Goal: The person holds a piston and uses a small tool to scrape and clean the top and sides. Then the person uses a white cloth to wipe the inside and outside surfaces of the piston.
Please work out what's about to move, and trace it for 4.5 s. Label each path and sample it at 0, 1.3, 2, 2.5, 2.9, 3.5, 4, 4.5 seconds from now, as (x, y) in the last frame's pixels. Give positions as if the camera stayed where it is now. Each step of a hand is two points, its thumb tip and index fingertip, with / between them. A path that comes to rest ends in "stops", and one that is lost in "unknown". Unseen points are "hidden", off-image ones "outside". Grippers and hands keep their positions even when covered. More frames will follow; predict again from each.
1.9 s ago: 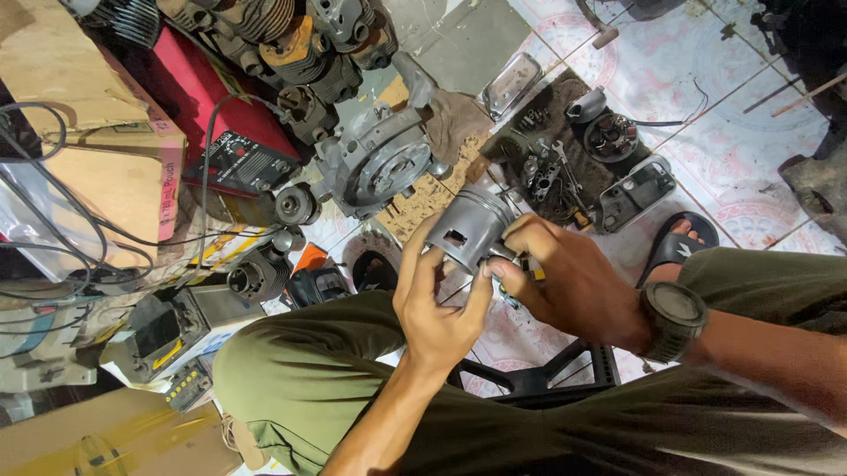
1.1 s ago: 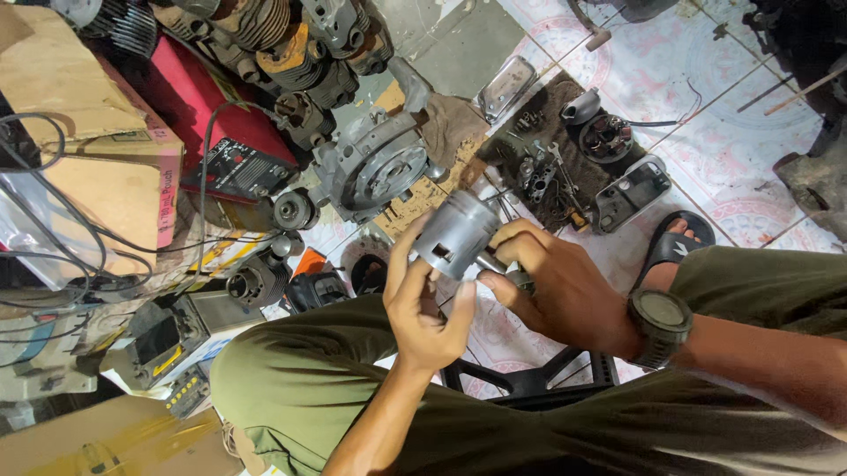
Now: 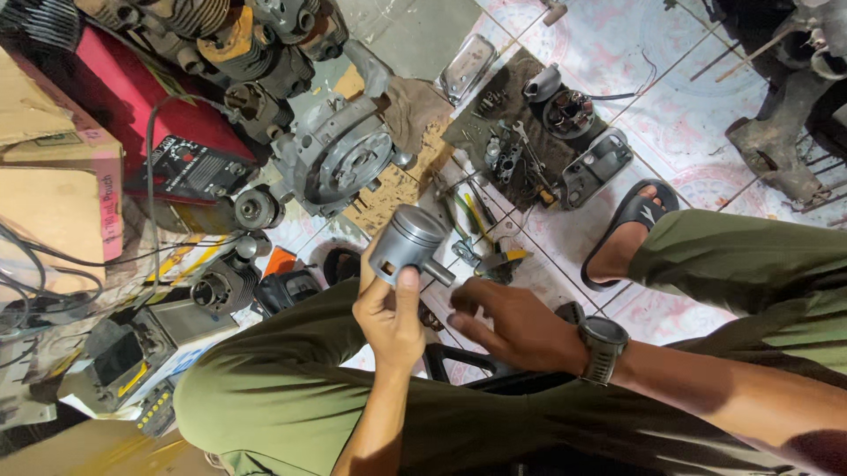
silver metal piston: (406, 246) (429, 255) (435, 267) (453, 268) (462, 273) (476, 284) (469, 296) (419, 280)
steel piston pin: (439, 274) (460, 291) (450, 306) (444, 301) (454, 303) (513, 304) (504, 310) (459, 289)
thin metal piston ring: hidden hidden (472, 221) (469, 228) (491, 233) (506, 245) (462, 247) (417, 249)
left hand: (414, 268)/(420, 252) (429, 276)/(431, 254) (418, 280)/(420, 238) (425, 265)/(441, 235) (434, 269)/(443, 242) (500, 302)/(448, 233) (498, 315)/(454, 245) (440, 289)/(395, 240)
right hand: (453, 320)/(458, 311) (525, 156)/(528, 159) (508, 230)/(491, 226) (512, 256)/(487, 254) (527, 250)/(517, 243) (531, 238)/(513, 242) (472, 253)/(460, 259) (449, 272)/(435, 253)

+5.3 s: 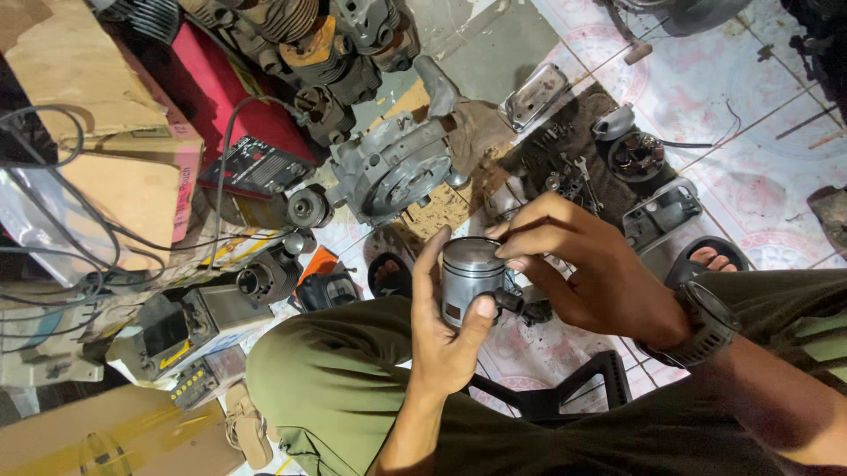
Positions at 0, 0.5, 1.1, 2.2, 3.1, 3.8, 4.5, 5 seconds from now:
steel piston pin: (510, 303) (510, 286) hidden hidden hidden hidden hidden hidden
left hand: (486, 300)/(444, 233) (501, 294)/(446, 233) (500, 291)/(436, 230) (483, 302)/(455, 242) (493, 300)/(454, 238) (487, 310)/(451, 253) (483, 305)/(448, 260) (481, 303)/(450, 258)
right hand: (517, 263)/(501, 252) (519, 261)/(502, 255) (520, 261)/(496, 257) (531, 267)/(494, 268) (524, 269)/(496, 267) (521, 277)/(505, 271) (513, 281)/(498, 274) (521, 282)/(504, 273)

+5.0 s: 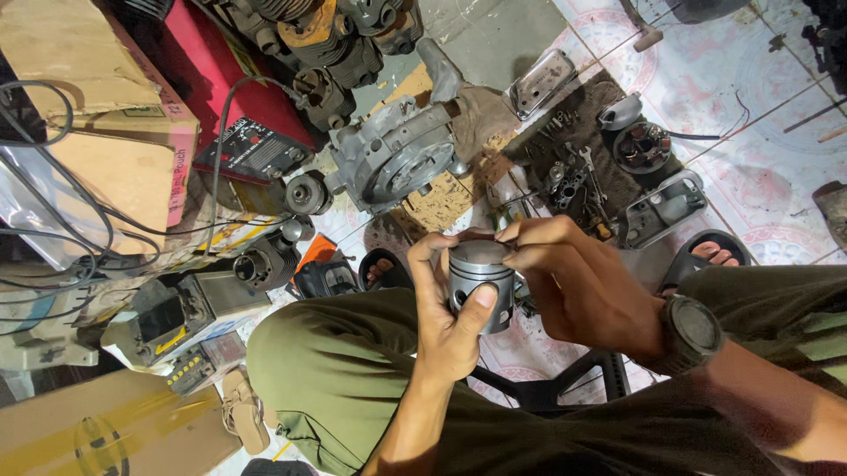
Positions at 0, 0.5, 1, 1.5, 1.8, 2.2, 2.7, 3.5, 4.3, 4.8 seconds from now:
silver metal piston: (480, 282) (474, 279) (488, 273) (485, 267) (476, 267) (488, 282) (476, 254) (467, 271) stops
thin metal piston ring: (482, 253) (477, 257) (489, 254) (487, 248) (483, 248) (497, 269) (505, 253) (497, 270) stops
left hand: (487, 292)/(455, 245) (493, 295)/(447, 254) (518, 277)/(471, 244) (513, 267)/(452, 235) (506, 281)/(452, 229) (523, 300)/(481, 248) (501, 291)/(433, 216) (473, 265)/(455, 236) (477, 272)/(459, 235) (471, 268)/(460, 240)
right hand: (528, 270)/(511, 261) (514, 280)/(507, 279) (501, 265)/(506, 256) (516, 259)/(515, 250) (523, 264)/(495, 236) (520, 285)/(478, 255) (520, 258)/(494, 222) (497, 281)/(486, 235) (493, 285)/(482, 239) (494, 277)/(482, 243)

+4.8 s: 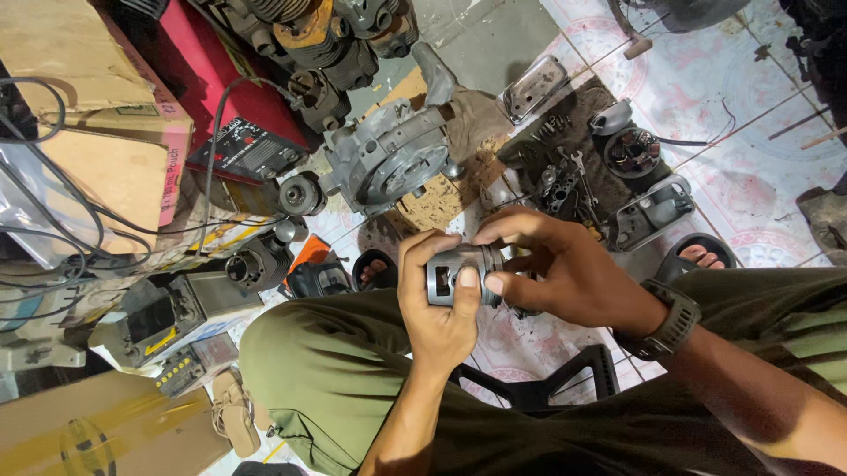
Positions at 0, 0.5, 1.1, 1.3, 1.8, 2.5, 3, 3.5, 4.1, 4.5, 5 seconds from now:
silver metal piston: (463, 276) (458, 255) (459, 264) (460, 262) (468, 261) (461, 258) (459, 255) (471, 265) (460, 259) (442, 246) (468, 256)
thin metal piston ring: (491, 271) (480, 241) (478, 245) (479, 244) (487, 242) (481, 238) (478, 237) (493, 253) hidden hidden hidden
left hand: (465, 270)/(455, 243) (457, 259)/(428, 240) (470, 260)/(454, 232) (469, 259)/(452, 234) (480, 259)/(461, 228) (473, 251)/(454, 227) (465, 248)/(448, 225) (466, 263)/(454, 243) (454, 253)/(440, 211) (419, 237)/(424, 215) (480, 254)/(444, 214)
right hand: (487, 280)/(476, 246) (496, 278)/(475, 232) (493, 275)/(487, 256) (498, 271)/(489, 251) (510, 269)/(500, 259) (500, 270)/(497, 259) (502, 277)/(492, 256) (500, 296)/(466, 213) (536, 260)/(508, 165) (568, 120)/(554, 108) (609, 190)/(616, 189)

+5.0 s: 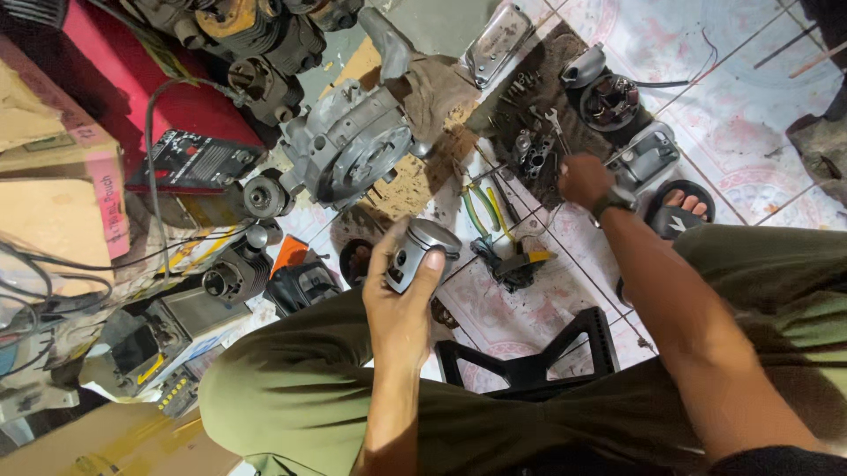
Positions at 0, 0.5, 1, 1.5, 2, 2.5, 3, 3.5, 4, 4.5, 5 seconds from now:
silver metal piston: (421, 257) (423, 250) (438, 257) (450, 265) (456, 274) (456, 278) (480, 293) (452, 288) (427, 281) (427, 276) (426, 273)
thin metal piston ring: hidden hidden (486, 172) (478, 216) (460, 249) (458, 247) (484, 274) (442, 267) (414, 262) (417, 252) (416, 249)
left hand: (430, 253)/(394, 220) (452, 258)/(412, 223) (475, 274)/(426, 221) (430, 265)/(447, 227) (439, 282)/(433, 227) (426, 278)/(429, 220) (449, 286)/(456, 234) (423, 270)/(443, 236) (391, 276)/(407, 230) (389, 277)/(398, 238) (388, 272)/(398, 238)
right hand: (562, 177)/(568, 176) (553, 161)/(552, 160) (505, 168)/(496, 157) (517, 230)/(508, 214) (499, 261)/(483, 259) (499, 258)/(481, 257) (477, 248)/(461, 249) (450, 278)/(413, 261) (448, 283)/(423, 268) (448, 272)/(439, 258) (450, 264)/(441, 259)

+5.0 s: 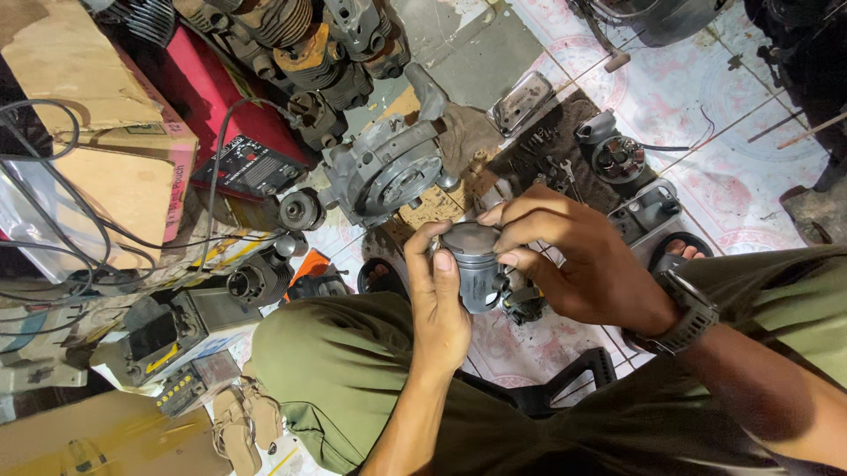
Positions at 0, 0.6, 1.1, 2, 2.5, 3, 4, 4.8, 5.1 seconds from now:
thin metal piston ring: (470, 239) (468, 240) (465, 237) (464, 237) (465, 239) (462, 238) (499, 268) stops
left hand: (439, 259)/(447, 229) (447, 261)/(446, 229) (440, 260)/(437, 226) (417, 247)/(443, 227) (425, 252)/(443, 245) (423, 247)/(439, 231) (435, 266)/(427, 235) (448, 273)/(430, 242) (455, 277)/(441, 237)
right hand: (507, 255)/(497, 250) (483, 277)/(503, 253) (487, 259)/(479, 243) (496, 251)/(495, 245) (499, 257)/(496, 249) (492, 265)/(494, 257) (506, 318)/(466, 232) (500, 317)/(471, 254) (503, 310)/(476, 245)

